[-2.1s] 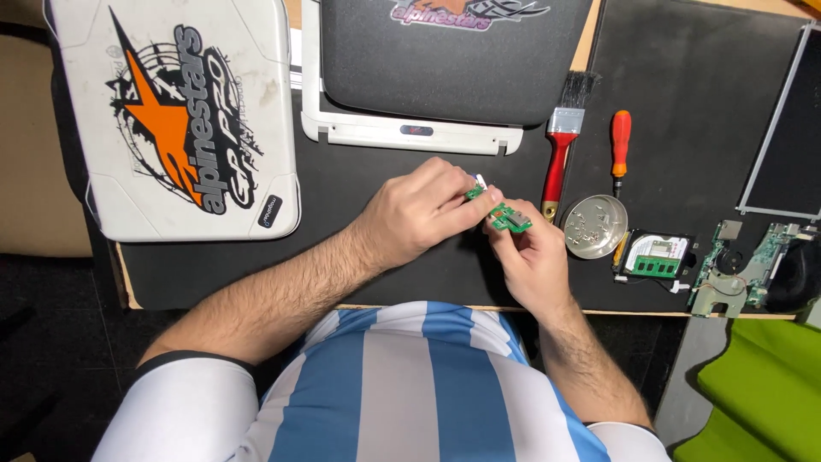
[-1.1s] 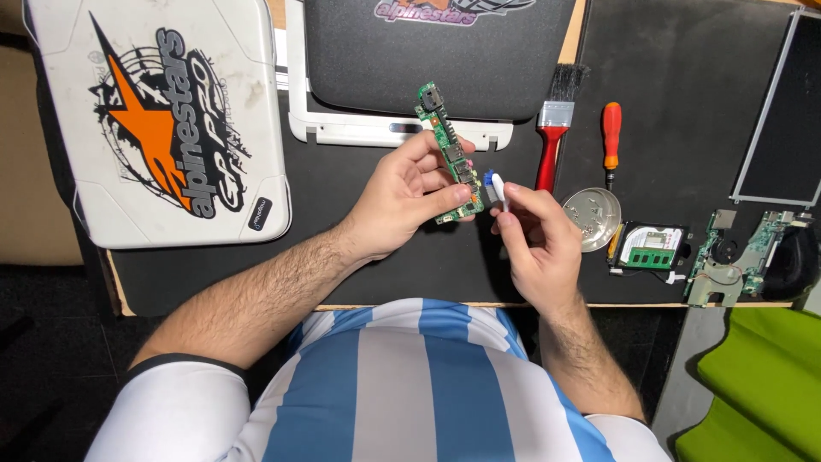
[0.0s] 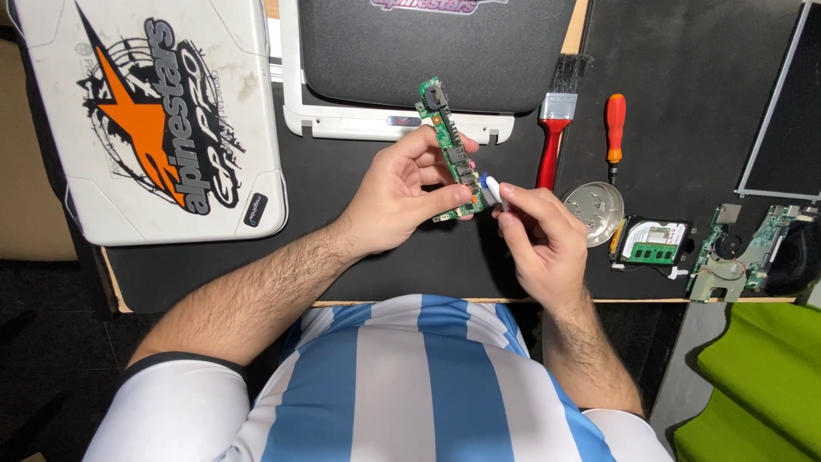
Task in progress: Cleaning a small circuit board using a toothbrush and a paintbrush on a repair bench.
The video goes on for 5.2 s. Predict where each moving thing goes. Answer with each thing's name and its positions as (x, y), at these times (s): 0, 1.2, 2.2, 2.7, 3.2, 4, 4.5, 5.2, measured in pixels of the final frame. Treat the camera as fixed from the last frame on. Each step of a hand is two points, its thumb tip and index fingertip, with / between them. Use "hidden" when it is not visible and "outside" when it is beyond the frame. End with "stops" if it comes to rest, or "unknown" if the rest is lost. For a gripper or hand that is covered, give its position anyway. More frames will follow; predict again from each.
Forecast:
small green L-shaped circuit board: (453, 151) (417, 122) (433, 163) (430, 171) (427, 167) (424, 169) (409, 159) (402, 173)
white and pink toothbrush: (504, 209) (504, 215) (509, 208) (508, 203) (504, 200) (504, 202) (503, 203) (474, 205)
left hand: (471, 191)/(472, 147) (444, 147)/(434, 116) (467, 183)/(473, 151) (465, 187)/(475, 155) (464, 189)/(473, 148) (462, 186)/(466, 148) (449, 160)/(441, 132) (445, 159)/(446, 136)
right hand: (502, 210)/(500, 186) (504, 220)/(507, 185) (512, 205)/(508, 207) (509, 201)/(508, 203) (505, 199)/(506, 200) (505, 200)/(506, 200) (500, 207)/(507, 189) (471, 205)/(474, 202)

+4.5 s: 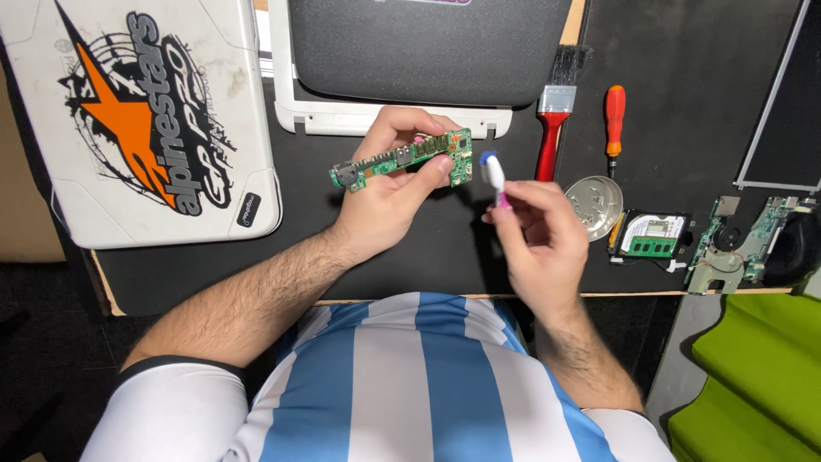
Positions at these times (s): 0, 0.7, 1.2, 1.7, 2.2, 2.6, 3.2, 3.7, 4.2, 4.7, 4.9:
small green L-shaped circuit board: (405, 157) (399, 171) (393, 166) (391, 167) (399, 166) (402, 164) (400, 162) (400, 166) (404, 170) (415, 170) (395, 147)
white and pink toothbrush: (502, 200) (470, 202) (470, 201) (468, 199) (472, 194) (473, 195) (470, 195) (471, 196) (472, 191) (469, 203) (492, 203)
left hand: (446, 157)/(438, 129) (442, 157)/(443, 133) (442, 155)/(440, 133) (434, 150)/(430, 127) (442, 152)/(442, 128) (447, 155)/(449, 131) (444, 152)/(446, 129) (445, 156)/(446, 134) (450, 158)/(451, 135) (455, 161)/(455, 132) (444, 151)/(444, 119)
right hand: (499, 204)/(506, 186) (469, 202)/(472, 199) (473, 202)/(473, 201) (471, 200)/(471, 199) (476, 197)/(475, 194) (477, 197)/(477, 193) (474, 199)/(473, 196) (475, 199)/(473, 198) (476, 195)/(475, 194) (475, 200)/(472, 197) (495, 207)/(494, 201)

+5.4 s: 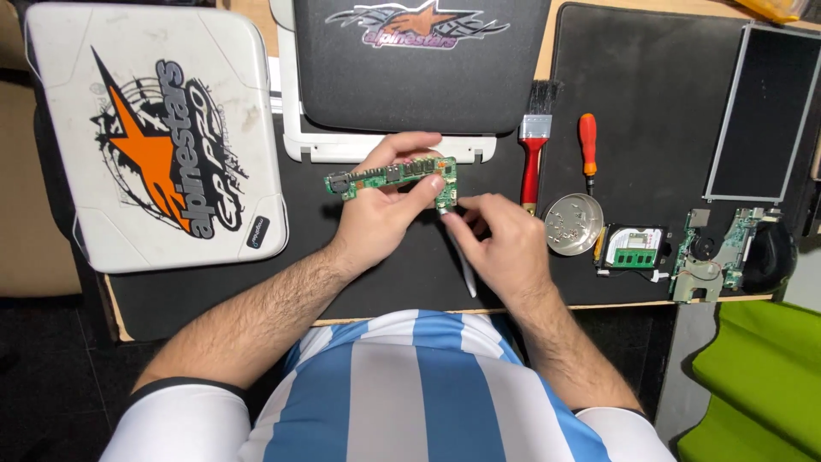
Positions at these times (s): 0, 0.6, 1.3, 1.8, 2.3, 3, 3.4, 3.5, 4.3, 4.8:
small green L-shaped circuit board: (395, 173) (400, 169) (400, 168) (409, 179) (405, 179) (408, 186) (408, 185) (406, 185) (404, 185) (401, 179)
white and pink toothbrush: (462, 257) (445, 256) stops
red-handled paintbrush: (534, 146) (548, 141) (547, 195) (552, 222) (571, 220) (562, 210) (564, 225) (554, 213) (552, 210) (554, 219)
left hand: (441, 177)/(439, 140) (440, 176)/(443, 149) (439, 176)/(442, 149) (450, 186)/(456, 162) (446, 184)/(450, 158) (452, 190)/(458, 166) (449, 187)/(454, 162) stops
right hand: (457, 209)/(463, 202) (546, 169)/(560, 149) (540, 190)/(564, 189) (505, 215)/(542, 209) (534, 218)/(571, 212) (516, 210)/(561, 206) (524, 222)/(560, 214) (517, 208)/(552, 207) (521, 207)/(557, 204) (522, 212)/(561, 211)

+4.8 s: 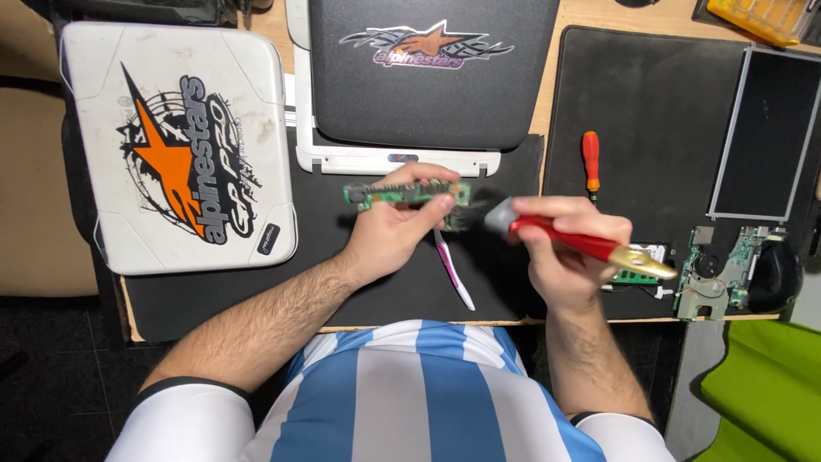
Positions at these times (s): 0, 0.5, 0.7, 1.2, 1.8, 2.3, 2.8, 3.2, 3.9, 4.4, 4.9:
small green L-shaped circuit board: (409, 193) (413, 194) (413, 192) (416, 194) (412, 192) (414, 192) (414, 191) (418, 188) (433, 190) (446, 205) (446, 203)
red-handled paintbrush: (554, 234) (548, 242) (567, 246) (581, 241) (565, 247) (580, 251) (582, 248) (569, 217) (564, 242) (539, 242) (550, 257)
left hand: (450, 197)/(456, 175) (453, 199)/(459, 177) (452, 199)/(457, 175) (454, 202)/(461, 178) (453, 202)/(459, 178) (453, 202)/(458, 177) (453, 200)/(458, 176) (458, 209)/(463, 175) (420, 169)/(450, 199) (432, 183)/(440, 219) (433, 184)/(440, 220)
right hand: (525, 227)/(563, 227) (517, 234)/(556, 230) (533, 241)/(567, 233) (544, 240)/(576, 234) (528, 238)/(568, 233) (538, 244)/(576, 238) (545, 245)/(578, 240) (531, 208)/(567, 211) (541, 246)/(550, 231) (500, 245)/(515, 233) (507, 250)/(522, 238)

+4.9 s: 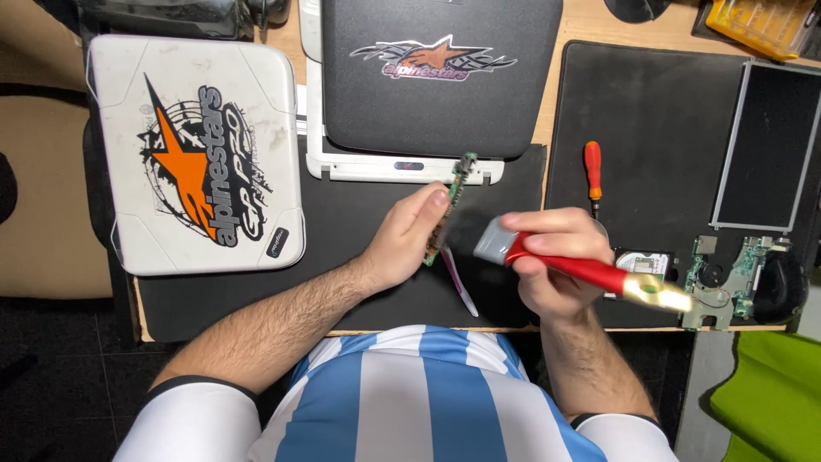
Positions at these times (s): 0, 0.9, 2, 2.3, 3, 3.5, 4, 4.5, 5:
small green L-shaped circuit board: (450, 208) (446, 203) (451, 209) (459, 222) (444, 226) (444, 230) stops
red-handled paintbrush: (552, 259) (550, 245) (557, 220) (583, 223) (588, 218) (575, 230) (564, 217) (580, 232) (567, 217)
left hand: (438, 189)/(444, 225) (429, 191)/(438, 223) (444, 197)/(448, 226) (466, 218)/(466, 218) (443, 194)/(461, 205) (447, 198)/(456, 208) stops
right hand: (510, 252)/(524, 241) (512, 238)/(533, 229) (524, 208)/(546, 209) (558, 215)/(580, 212) (569, 216)/(578, 207) (537, 225)/(560, 217) (523, 205)/(547, 207) (537, 225)/(560, 219) (534, 210)/(558, 208)

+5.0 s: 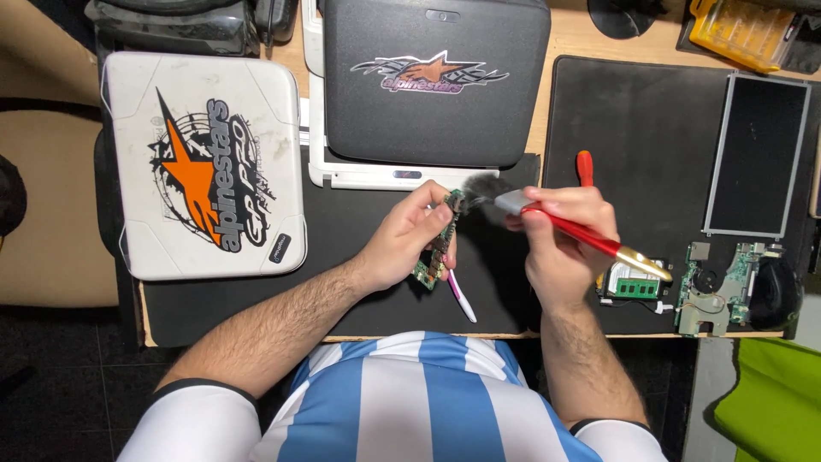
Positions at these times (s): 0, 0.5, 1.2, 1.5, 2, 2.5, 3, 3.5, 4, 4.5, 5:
small green L-shaped circuit board: (441, 240) (441, 239) (441, 242) (443, 242) (443, 244) (442, 240) (444, 241) (442, 242) (449, 250) (457, 222) (452, 214)
red-handled paintbrush: (558, 222) (562, 233) (557, 231) (562, 223) (561, 236) (565, 237) (568, 245) (564, 234) (575, 211) (555, 150) (535, 174)
left hand: (447, 209)/(455, 219) (445, 207)/(455, 217) (447, 209)/(456, 220) (448, 213)/(457, 221) (447, 210)/(457, 219) (448, 212)/(457, 220) (449, 210)/(457, 219) (449, 209)/(457, 219) (454, 221)/(464, 230) (460, 232)/(460, 195) (460, 230)/(452, 185)
right hand: (526, 216)/(550, 213) (529, 224)/(550, 218) (527, 226)/(549, 220) (526, 219)/(548, 216) (530, 230)/(549, 224) (527, 230)/(547, 224) (537, 245)/(553, 234) (529, 230)/(551, 224) (540, 195)/(559, 194) (548, 165)/(570, 122) (474, 249)/(476, 217)

